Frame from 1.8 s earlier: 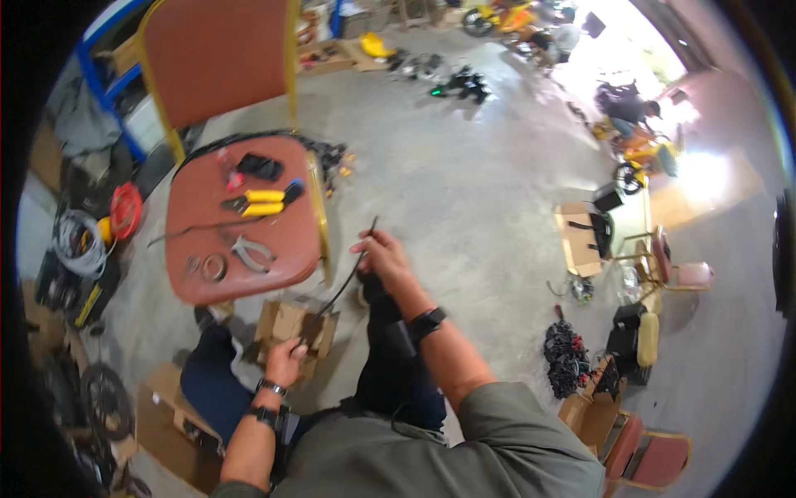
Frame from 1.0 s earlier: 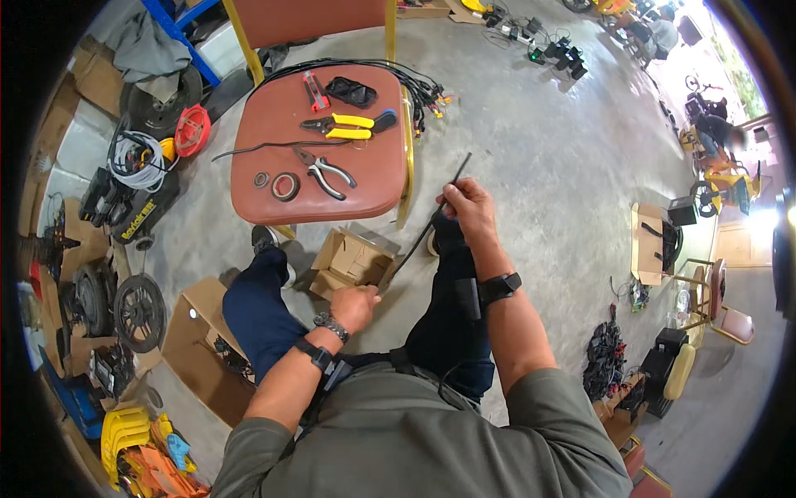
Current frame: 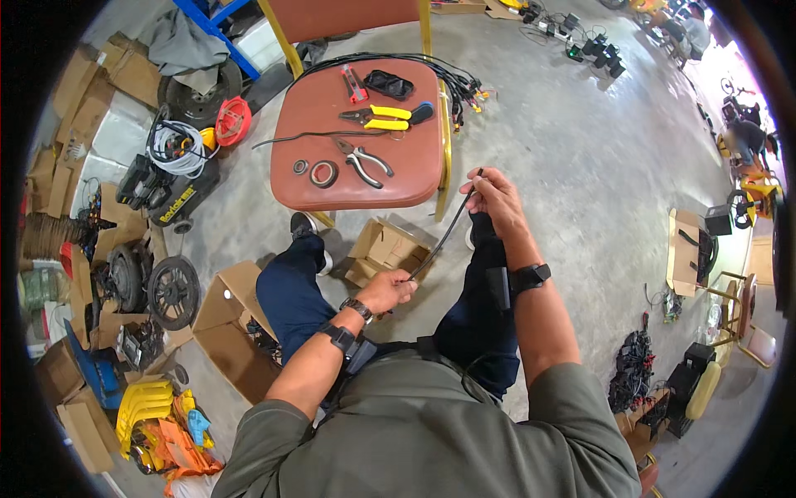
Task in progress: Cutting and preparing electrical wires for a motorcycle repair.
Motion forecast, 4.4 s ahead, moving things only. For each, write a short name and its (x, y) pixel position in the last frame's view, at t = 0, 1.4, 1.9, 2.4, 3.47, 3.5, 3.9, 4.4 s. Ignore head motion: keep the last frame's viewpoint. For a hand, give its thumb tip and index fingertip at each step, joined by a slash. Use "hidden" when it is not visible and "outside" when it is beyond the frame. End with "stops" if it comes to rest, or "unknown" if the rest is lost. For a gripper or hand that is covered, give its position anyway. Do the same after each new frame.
short black cable with connector: (440, 242) (425, 262) (433, 260) (391, 258) (324, 262) (326, 260) (332, 260) (339, 250)
left hand: (414, 288)/(409, 294) (433, 259)/(437, 246) (441, 250)/(444, 249) (389, 245)/(397, 243) (318, 245)/(330, 246) (320, 245)/(332, 247) (330, 248)/(340, 248) (336, 252)/(345, 251)
right hand: (478, 176)/(470, 175) (447, 197)/(442, 204) (448, 201)/(444, 209) (458, 189)/(454, 198) (394, 179)/(392, 162) (393, 180)/(391, 163) (393, 179)/(392, 167) (405, 119)/(396, 109)

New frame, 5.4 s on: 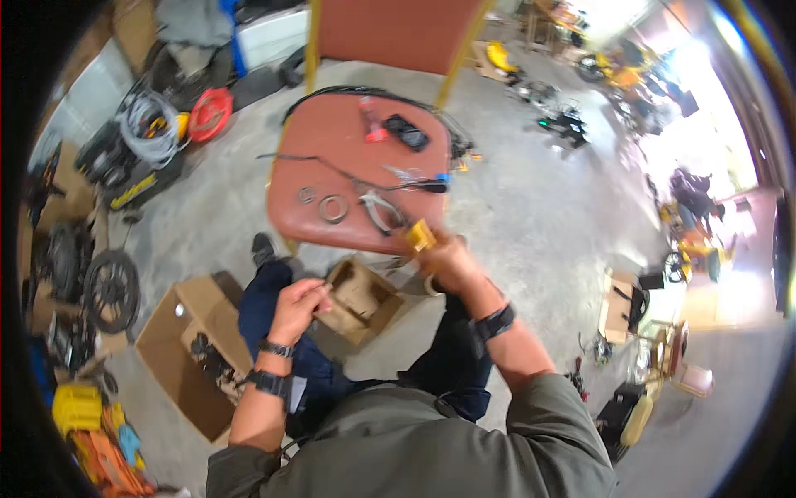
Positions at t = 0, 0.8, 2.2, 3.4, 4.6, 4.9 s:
short black cable with connector: (318, 294) (317, 306) (358, 303) (352, 319) (376, 296) (381, 293)
yellow-handled wire stripper: (418, 234) (387, 319) (393, 310) (388, 309) (398, 312) (402, 308)
left hand: (325, 287)/(330, 286) (323, 287)/(327, 293) (354, 307)/(363, 305) (355, 298)/(364, 305) (369, 308)/(373, 311) (376, 305)/(379, 306)
right hand: (418, 254)/(412, 236) (390, 332)/(381, 320) (420, 317)/(398, 294) (416, 323)/(400, 292) (403, 333)/(404, 291) (406, 323)/(409, 289)

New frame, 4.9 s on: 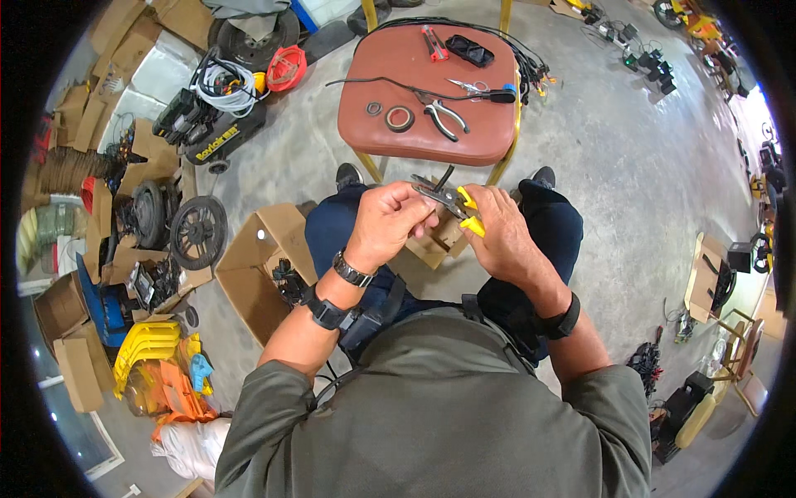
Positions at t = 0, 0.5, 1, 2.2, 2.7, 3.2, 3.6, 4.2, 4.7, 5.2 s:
short black cable with connector: (435, 190) (433, 189) (432, 207) (434, 218) (416, 181) (413, 195) (418, 200) (417, 203) (402, 223) (422, 203)
yellow-handled wire stripper: (456, 205) (452, 205) (454, 216) (452, 222) (448, 203) stops
left hand: (429, 202)/(434, 205) (425, 204)/(426, 201) (421, 221)/(429, 214) (414, 227)/(424, 221) (418, 197)/(416, 198) (403, 201)/(404, 204) (403, 210)/(408, 201) (409, 211)/(411, 207) (410, 195)/(411, 199) (412, 213)/(411, 198)

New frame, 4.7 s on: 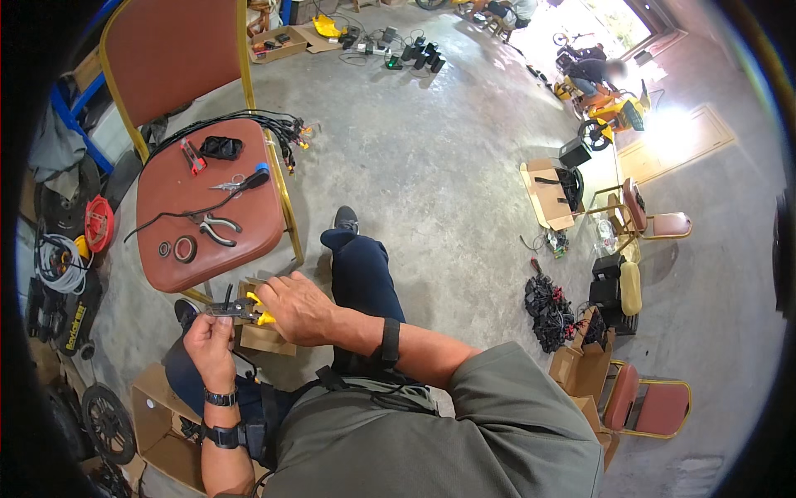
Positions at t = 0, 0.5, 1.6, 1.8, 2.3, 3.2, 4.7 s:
short black cable with connector: (230, 341) (232, 317) (286, 308) (265, 312) (225, 320) (281, 367) (271, 366)
yellow-handled wire stripper: (247, 310) (252, 309) (307, 279) (296, 291) (255, 325) (287, 327) (285, 317)
left hand: (222, 315)/(225, 317) (229, 331)/(223, 318) (279, 310)/(277, 307) (273, 322)/(272, 324) (232, 333)/(234, 334) (269, 338)/(270, 338) (263, 328)/(267, 329)
right hand: (272, 319)/(264, 294) (273, 309)/(258, 290) (298, 287)/(284, 264) (295, 294)/(275, 277) (271, 339)/(270, 317) (308, 326)/(289, 304) (299, 320)/(281, 301)

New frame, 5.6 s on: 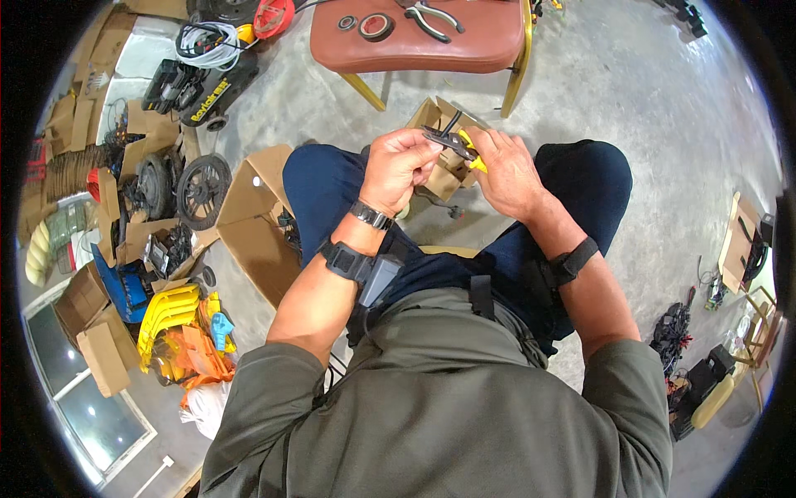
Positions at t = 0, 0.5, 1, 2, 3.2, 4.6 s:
short black cable with connector: (423, 189) (424, 191) (446, 128) (440, 122) (432, 132) (420, 195)
right hand: (476, 168)/(470, 136) (477, 163)/(475, 133) (474, 168)/(472, 140) (469, 166)/(477, 155) (453, 174)/(460, 156) (462, 169)/(463, 147)

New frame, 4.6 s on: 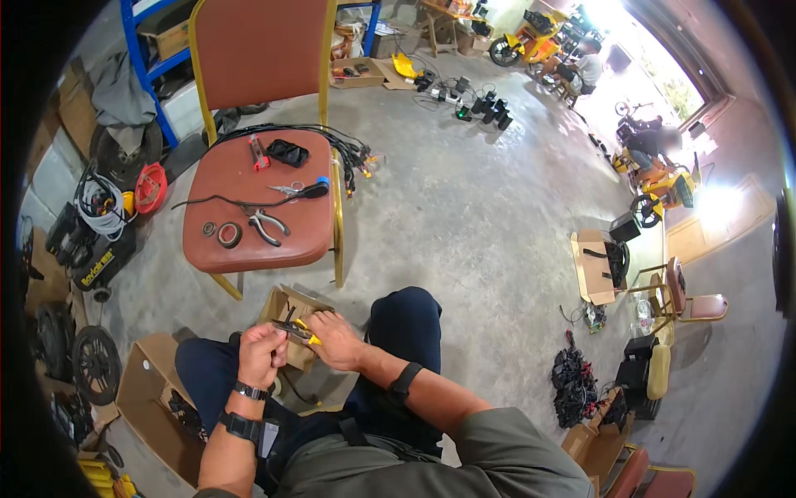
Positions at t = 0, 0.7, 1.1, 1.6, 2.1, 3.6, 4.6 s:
short black cable with connector: (281, 371) (277, 364) (289, 377) (277, 312) (279, 363) (284, 376) (280, 308)
left hand: (281, 330)/(279, 340) (276, 330)/(273, 337) (282, 341)/(284, 344) (272, 317)/(274, 327) (277, 326)/(277, 334) (291, 337)/(294, 339) (276, 313)/(281, 318)
right hand: (309, 343)/(306, 325) (304, 342)/(300, 322) (308, 337)/(297, 316) (300, 342)/(306, 330) (304, 338)/(300, 318) (317, 327)/(310, 310) (314, 337)/(311, 314)

